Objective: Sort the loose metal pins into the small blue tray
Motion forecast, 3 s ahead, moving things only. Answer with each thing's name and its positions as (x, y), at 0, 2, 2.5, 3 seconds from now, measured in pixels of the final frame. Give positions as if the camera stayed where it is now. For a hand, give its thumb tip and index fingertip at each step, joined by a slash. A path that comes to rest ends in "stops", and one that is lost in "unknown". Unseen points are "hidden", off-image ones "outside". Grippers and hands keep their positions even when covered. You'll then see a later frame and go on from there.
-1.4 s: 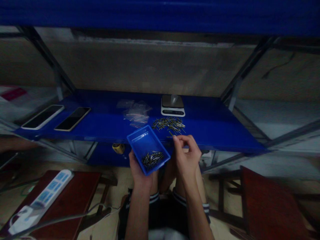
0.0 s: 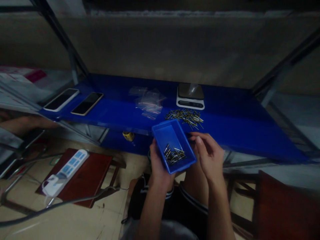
small blue plastic tray: (174, 146) hidden (139, 156) (114, 167)
right hand: (195, 138)/(190, 135) (177, 200)/(173, 198) (181, 208)/(178, 202) (171, 198)/(166, 191)

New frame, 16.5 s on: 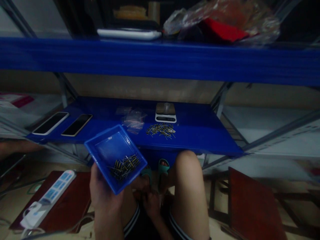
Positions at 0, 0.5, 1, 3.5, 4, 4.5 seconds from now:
small blue plastic tray: hidden (107, 160) (133, 155) hidden (146, 135) (148, 134)

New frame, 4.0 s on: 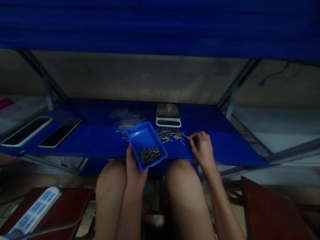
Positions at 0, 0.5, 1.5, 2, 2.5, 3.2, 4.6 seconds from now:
small blue plastic tray: (146, 145) (149, 146) (174, 132) (179, 130) (177, 132) (178, 133) (140, 132)
left hand: (134, 142)/(140, 138) (133, 141)/(143, 136) (81, 137)/(63, 126) (65, 142)/(48, 133) (60, 147)/(50, 140) (75, 129)/(59, 120) (136, 138)/(135, 132)
right hand: (190, 137)/(190, 138) (158, 140)/(161, 132) (186, 139)/(180, 132) (188, 139)/(188, 132) (187, 139)/(189, 133) (189, 141)/(190, 134) (191, 144)/(193, 142)

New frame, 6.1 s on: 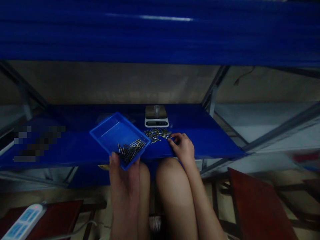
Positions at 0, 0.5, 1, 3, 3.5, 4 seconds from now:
right hand: (170, 139)/(171, 138) (173, 135)/(173, 137) (161, 128)/(159, 123) (177, 134)/(176, 133) (179, 133)/(179, 133) (160, 127)/(158, 126)

